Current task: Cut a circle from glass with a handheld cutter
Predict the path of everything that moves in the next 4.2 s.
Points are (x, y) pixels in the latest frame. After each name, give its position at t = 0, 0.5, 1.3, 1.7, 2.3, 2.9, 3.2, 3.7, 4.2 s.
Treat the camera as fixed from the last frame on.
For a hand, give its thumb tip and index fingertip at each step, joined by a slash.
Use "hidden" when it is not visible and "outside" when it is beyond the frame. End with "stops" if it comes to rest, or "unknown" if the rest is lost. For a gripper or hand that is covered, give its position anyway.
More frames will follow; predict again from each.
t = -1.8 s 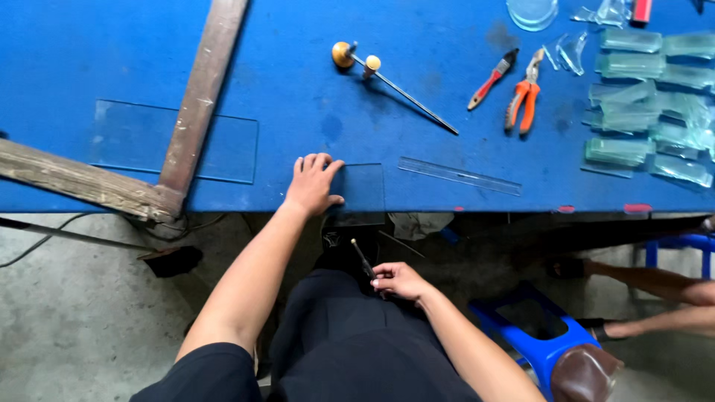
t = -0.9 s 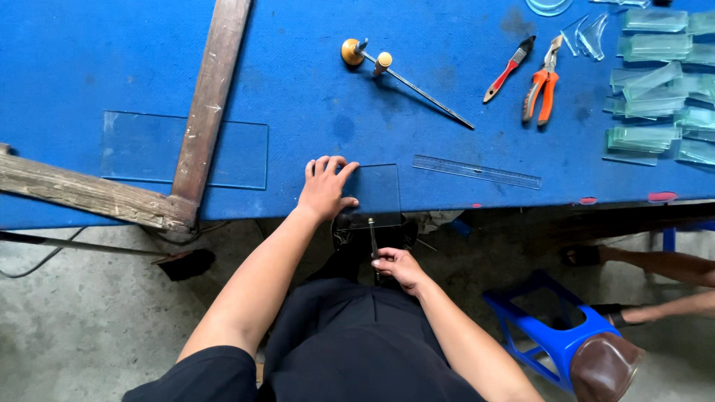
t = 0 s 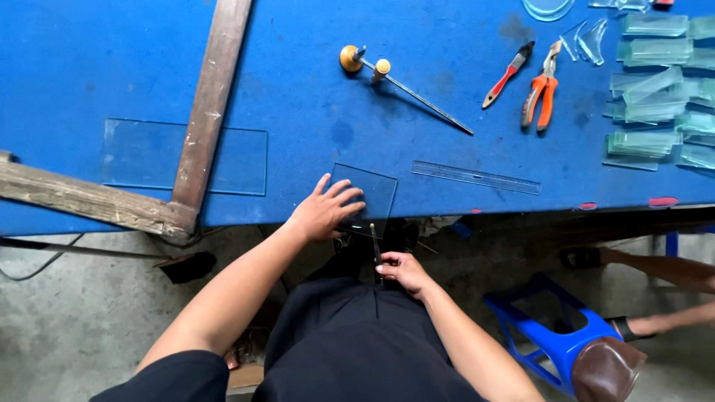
left hand: (336, 235)/(363, 205) (353, 212)/(325, 166) (351, 204)/(358, 158) (355, 207)/(345, 166) (357, 210)/(345, 170) (354, 210)/(350, 168) (353, 211)/(355, 168) (354, 209)/(363, 168) (369, 212)/(327, 158)

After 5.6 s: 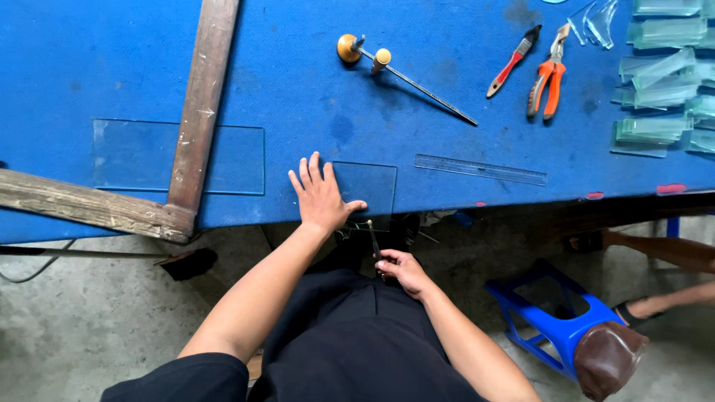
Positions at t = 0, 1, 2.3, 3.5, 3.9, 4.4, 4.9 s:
left hand: (364, 208)/(329, 165) (360, 208)/(339, 158) (356, 208)/(362, 153) (358, 208)/(360, 162) (364, 214)/(363, 158) (341, 240)/(375, 181) (350, 214)/(346, 153)

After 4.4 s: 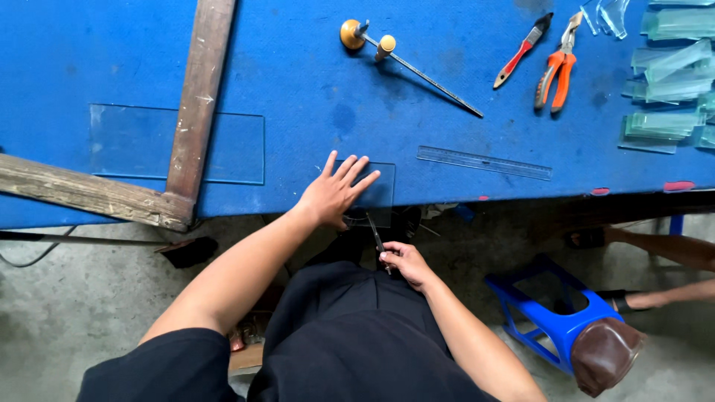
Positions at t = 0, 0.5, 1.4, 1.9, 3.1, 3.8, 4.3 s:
left hand: (341, 231)/(377, 172) (352, 206)/(348, 143) (352, 207)/(338, 146) (338, 223)/(327, 222) (331, 193)/(324, 194) (351, 199)/(334, 167) (351, 200)/(335, 167)

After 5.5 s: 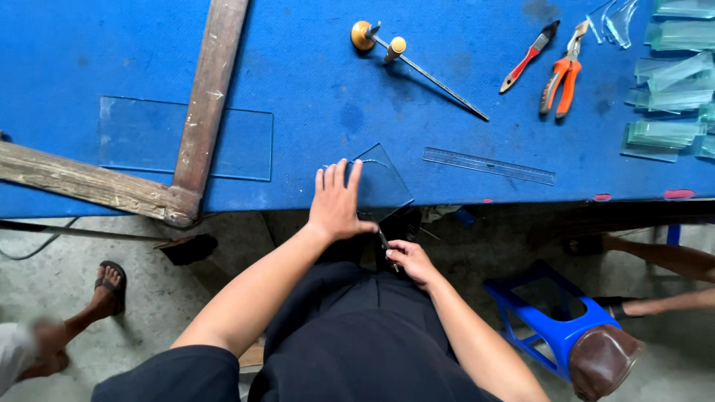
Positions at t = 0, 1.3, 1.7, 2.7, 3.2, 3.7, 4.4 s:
square glass pane with scored circle: (369, 188) (364, 188) (361, 188) (360, 186) (352, 189) stops
black handheld glass cutter: (384, 241) (382, 240) (379, 244) (377, 241) (373, 243) (365, 242) (376, 245)
left hand: (374, 231)/(357, 162) (343, 229)/(368, 165) (337, 228)/(369, 166) (353, 206)/(348, 188) (323, 211)/(325, 213) (337, 207)/(337, 187) (337, 213)/(348, 185)
right hand: (386, 253)/(384, 245) (385, 255)/(382, 245) (382, 257)/(381, 247) (380, 254)/(378, 245) (377, 255)/(375, 245) (369, 255)/(370, 245) (377, 253)/(375, 245)

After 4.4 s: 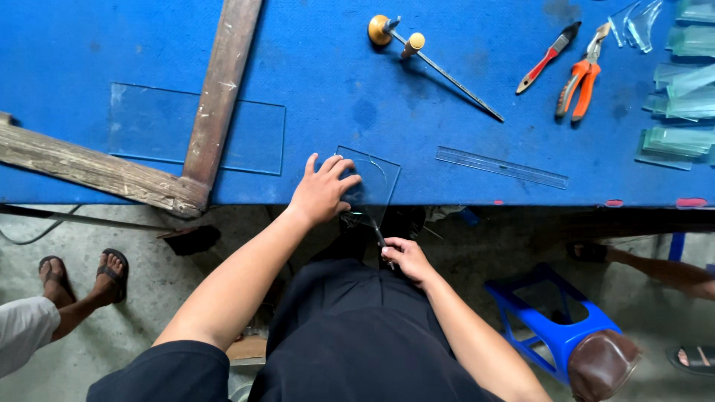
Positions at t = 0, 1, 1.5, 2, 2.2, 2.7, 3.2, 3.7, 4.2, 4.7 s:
square glass pane with scored circle: (361, 186) (362, 185) (365, 189) (366, 186) (367, 187) (366, 187) (367, 188) (367, 188) (368, 188) (359, 152)
black handheld glass cutter: (382, 242) (389, 239) (389, 239) (388, 239) (390, 241) (390, 239) (395, 242) (388, 238) (386, 240) (476, 191)
left hand: (346, 209)/(357, 180) (351, 193)/(331, 178) (347, 211)/(348, 211) (366, 213)/(360, 170) (367, 220)/(370, 173) (367, 221)/(369, 173) (364, 235)/(375, 175) (361, 234)/(377, 174) (363, 233)/(377, 173) (317, 175)/(336, 115)
right hand: (383, 250)/(381, 242) (393, 253)/(389, 244) (391, 252)/(389, 242) (389, 256)/(388, 244) (392, 253)/(390, 245) (392, 253)/(390, 242) (397, 250)/(394, 242) (393, 254)/(391, 244) (389, 258)/(387, 246) (482, 217)/(483, 205)

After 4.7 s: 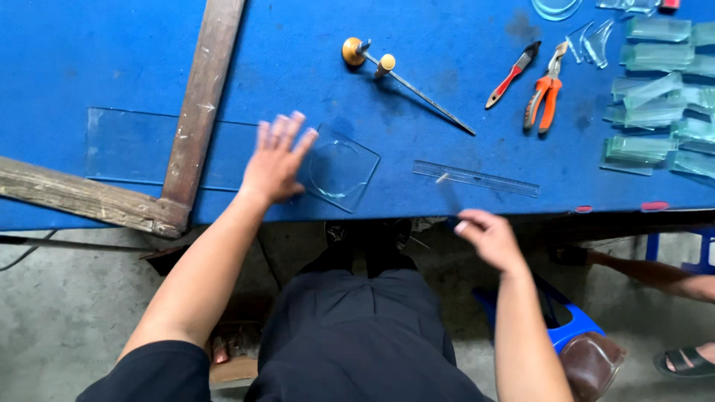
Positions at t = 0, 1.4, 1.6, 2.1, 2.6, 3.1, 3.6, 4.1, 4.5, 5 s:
square glass pane with scored circle: (337, 168) (327, 159) (324, 155) (326, 152) (333, 146) stops
black handheld glass cutter: (452, 201) (508, 142) (439, 163) (382, 182) (377, 181) (369, 178) (364, 177) (365, 178) (366, 179) (391, 182)
left hand: (296, 191)/(313, 132) (299, 199)/(340, 169) (315, 152)/(287, 126) (348, 167)/(309, 126) (336, 165)/(333, 136) (346, 182)/(332, 141) (344, 168)/(333, 144) (339, 181)/(331, 144) (338, 185)/(331, 142) (318, 191)/(323, 130)
right hand: (460, 226)/(461, 214) (506, 150)/(509, 146) (448, 185)/(445, 164) (381, 184)/(376, 184) (372, 183)/(369, 177) (365, 177)/(369, 183) (362, 180)/(366, 178) (365, 184)/(354, 169) (366, 186)/(357, 170) (382, 181)/(377, 168)

